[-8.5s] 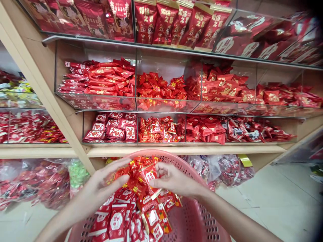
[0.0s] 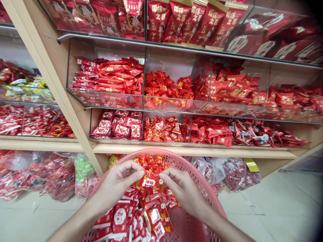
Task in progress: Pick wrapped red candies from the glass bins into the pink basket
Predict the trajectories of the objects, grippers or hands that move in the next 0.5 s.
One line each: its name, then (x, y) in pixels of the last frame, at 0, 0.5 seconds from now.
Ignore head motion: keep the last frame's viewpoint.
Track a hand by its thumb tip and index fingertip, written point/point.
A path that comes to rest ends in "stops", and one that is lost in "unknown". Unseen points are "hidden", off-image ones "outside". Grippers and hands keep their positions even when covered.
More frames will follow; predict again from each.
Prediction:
red candy packet with white label: (149, 182) (150, 173)
left hand: (146, 171)/(144, 176) (142, 164)/(142, 168)
right hand: (161, 174)/(163, 187) (165, 163)/(166, 169)

